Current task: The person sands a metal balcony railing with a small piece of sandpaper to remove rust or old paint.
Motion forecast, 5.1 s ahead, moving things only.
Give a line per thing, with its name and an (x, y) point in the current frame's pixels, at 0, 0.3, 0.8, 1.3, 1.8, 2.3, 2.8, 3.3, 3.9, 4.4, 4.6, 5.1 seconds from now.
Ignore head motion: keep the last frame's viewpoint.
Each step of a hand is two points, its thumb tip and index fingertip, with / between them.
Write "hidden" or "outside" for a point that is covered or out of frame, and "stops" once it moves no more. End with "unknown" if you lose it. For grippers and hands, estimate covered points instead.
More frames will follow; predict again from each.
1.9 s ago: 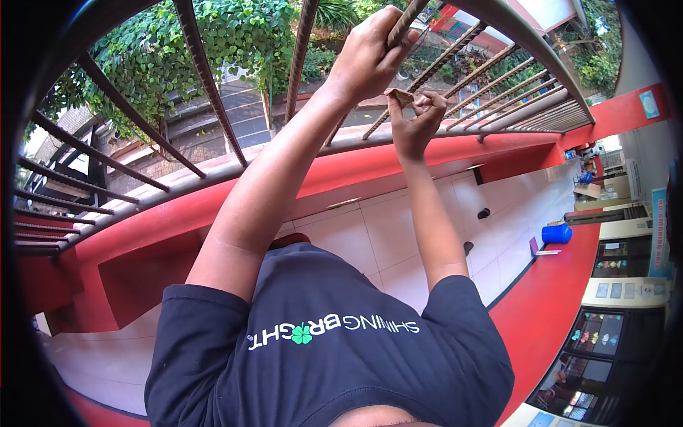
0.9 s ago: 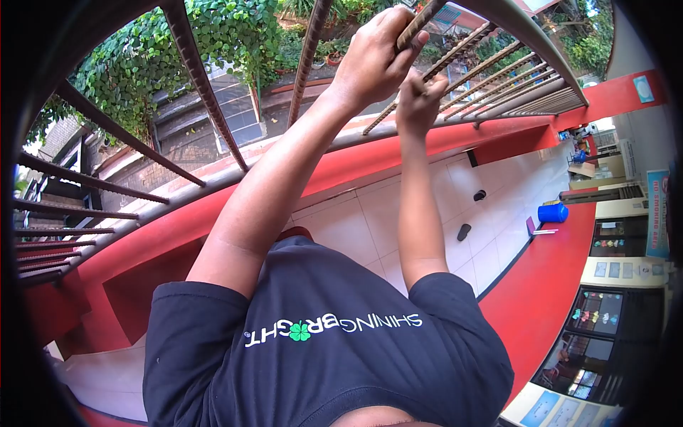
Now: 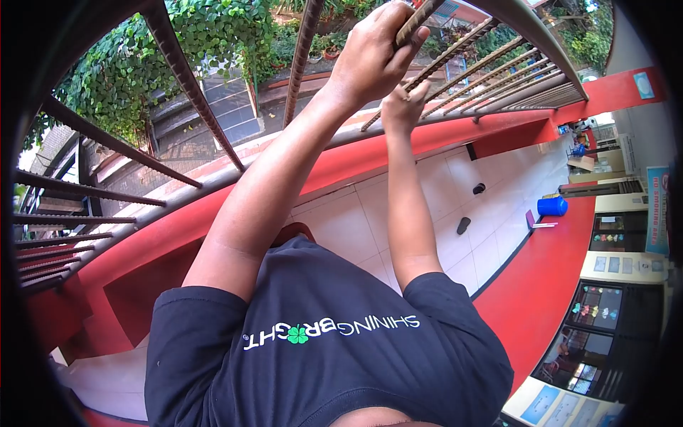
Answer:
worn tan sandpaper piece: (402, 92) (367, 160) (357, 206) (366, 177) (409, 140) (394, 86) (415, 67) (431, 57) (379, 103) (371, 115) (383, 102) (378, 105)
reddish-brown sandpaper piece with white backing: hidden hidden (334, 176) (331, 169) (328, 161) hidden hidden hidden hidden hidden hidden hidden
left hand: (423, 28)/(407, 28) (432, 43)/(395, 27) (352, 188)/(337, 176) (355, 180)/(355, 176) (335, 154)/(339, 148) (340, 124)/(345, 104) (344, 126)/(345, 106) (345, 128)/(346, 106) (344, 128)/(344, 106) (345, 130)/(344, 106) (345, 134)/(346, 111) (344, 127)/(344, 104)
right hand: (385, 74)/(413, 81) (351, 152)/(365, 153) (355, 205)/(354, 196) (380, 174)/(375, 176) (407, 148)/(405, 139) (403, 94)/(395, 88) (411, 97)/(413, 100) (419, 86)/(409, 67) (372, 127)/(368, 111) (369, 131)/(366, 115) (376, 119)/(380, 113) (369, 132)/(367, 119)

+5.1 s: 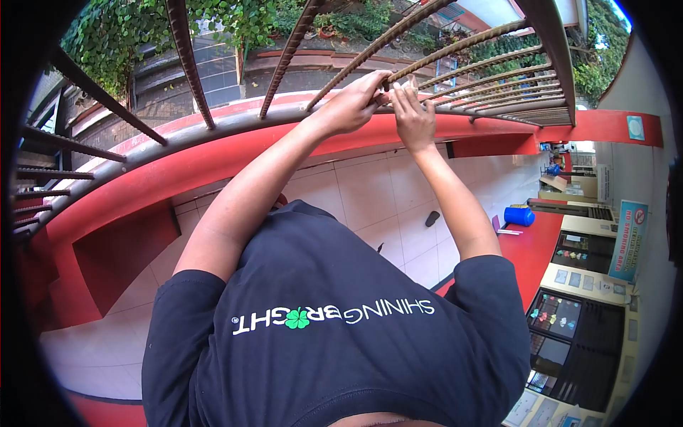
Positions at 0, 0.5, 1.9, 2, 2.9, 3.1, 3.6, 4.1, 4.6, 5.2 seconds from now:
worn tan sandpaper piece: (408, 84) (394, 99) (410, 103) (393, 107) (414, 85) (453, 69) (420, 82) (394, 94) (420, 96) (402, 104)
left hand: (385, 95)/(389, 74) (387, 98)/(391, 75) (390, 104)/(394, 78) (389, 104)/(394, 77) (388, 100)/(393, 76) (386, 98)/(392, 76) (388, 98)/(394, 76) (386, 97)/(392, 74) (368, 94)/(377, 70) (351, 106)/(360, 91)
right hand: (394, 107)/(394, 95) (383, 116)/(381, 102) (427, 101)/(415, 88) (406, 103)/(394, 93) (431, 82)/(413, 76) (480, 72)/(458, 64) (443, 78)/(423, 72) (412, 87)/(394, 85) (427, 99)/(410, 96) (412, 104)/(396, 98)

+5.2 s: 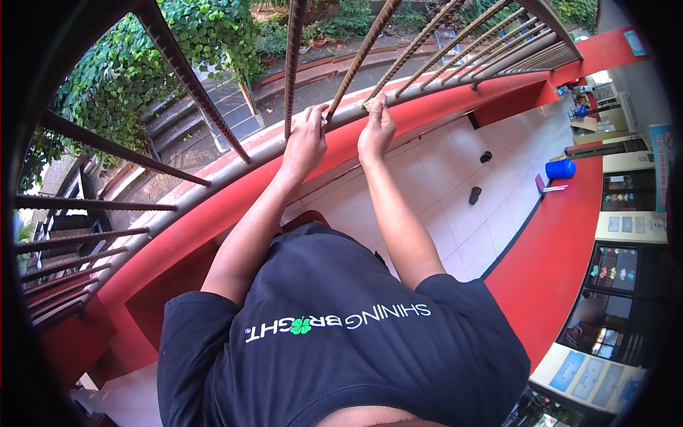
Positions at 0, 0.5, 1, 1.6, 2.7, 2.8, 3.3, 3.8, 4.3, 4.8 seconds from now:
worn tan sandpaper piece: (375, 102) (353, 111) (381, 75) (340, 154) (337, 57) (336, 68) (333, 47) (364, 90) (322, 113) (327, 88)
reddish-brown sandpaper piece with white backing: hidden (322, 123) (316, 139) (308, 157) (282, 194) (266, 188) (284, 116) (285, 120) (279, 122) hidden
left hand: (322, 124)/(326, 107) (321, 126)/(325, 109) (317, 127)/(323, 111) (316, 159)/(313, 151) (286, 190)/(284, 184) (266, 178)/(265, 169) (297, 113)/(299, 110) (297, 116)/(295, 111) (294, 123)/(292, 115) (299, 118)/(304, 113)
right hand: (384, 100)/(369, 97) (356, 110)/(350, 108) (378, 93)/(372, 81) (351, 140)/(345, 142) (347, 85)/(325, 74) (345, 93)/(332, 86) (357, 64)/(330, 56) (387, 96)/(382, 83) (339, 123)/(319, 120) (354, 99)/(333, 95)

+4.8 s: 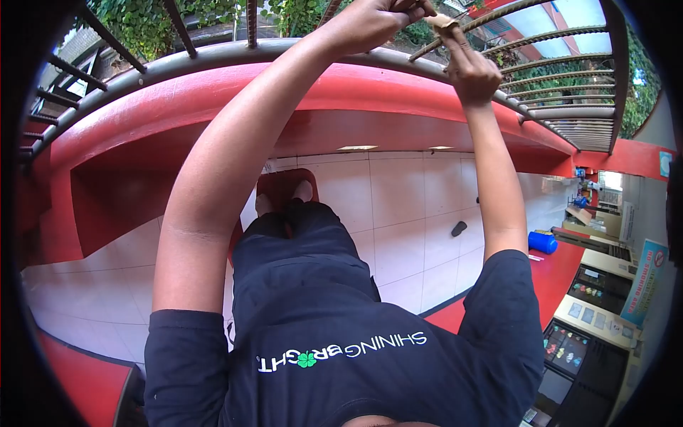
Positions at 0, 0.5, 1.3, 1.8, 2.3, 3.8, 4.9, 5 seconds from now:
worn tan sandpaper piece: (442, 23) (410, 44) (361, 169) (335, 158) (326, 167) (326, 167) (489, 164) (549, 149)
left hand: (427, 18)/(432, 17) (429, 16)/(432, 16) (357, 111)/(358, 108) (309, 155)/(305, 159) (274, 182)/(262, 188) (335, 132)/(331, 131) (277, 152)/(282, 152) (262, 145)/(266, 147)
right hand: (461, 48)/(445, 32) (432, 64)/(415, 55) (370, 170)/(361, 169) (334, 166)/(327, 166) (352, 208)/(348, 214) (327, 182)/(327, 179) (488, 152)/(492, 149) (547, 143)/(540, 132)

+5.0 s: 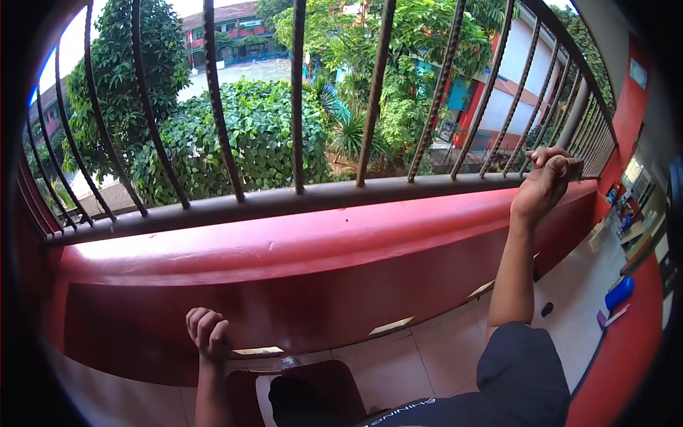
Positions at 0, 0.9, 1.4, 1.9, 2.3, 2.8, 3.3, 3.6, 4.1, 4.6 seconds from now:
worn tan sandpaper piece: (571, 169) (434, 365) (474, 384) (428, 311) (298, 230) (272, 186) (264, 95) (268, 84) (251, 95) hidden
reddish-brown sandpaper piece with white backing: hidden hidden hidden hidden (272, 269) (289, 222) (343, 72) (333, 144) (308, 46) outside
left hand: (223, 323)/(223, 324) outside outside (218, 370)/(212, 372) (260, 221)/(299, 227) (280, 192)/(287, 178) (294, 95)/(299, 62) (269, 100)/(280, 53) (258, 100)/(255, 81) unknown
right hand: (563, 159)/(548, 159) (438, 397)/(437, 382) (486, 418)/(483, 394) (433, 307)/(418, 318) (310, 254)/(317, 231) (272, 212)/(273, 219) (343, 55)/(321, 69) (346, 115)/(332, 100) (273, 65)/(283, 36) outside

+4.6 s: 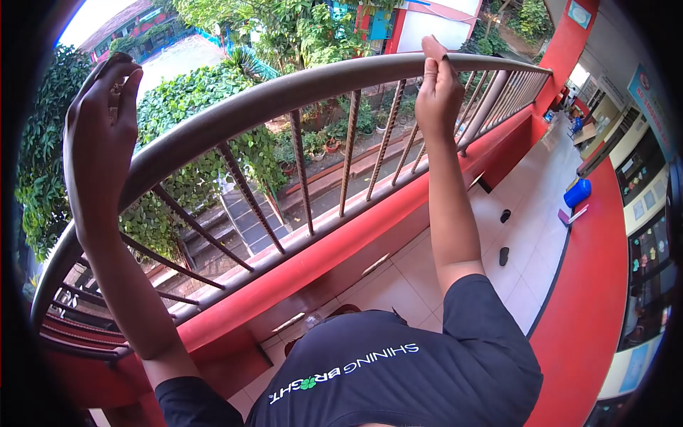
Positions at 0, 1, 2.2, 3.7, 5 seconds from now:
reddish-brown sandpaper piece with white backing: (433, 49) (370, 64) (294, 100) (275, 105) (323, 73)
left hand: (137, 78)/(133, 72) (170, 119)/(156, 141) (152, 105)/(149, 140) (193, 188)/(164, 145) (177, 172)/(157, 144)
right hand: (427, 58)/(424, 43) (359, 69)/(354, 50) (285, 130)/(283, 96) (264, 146)/(249, 124) (316, 103)/(303, 79)

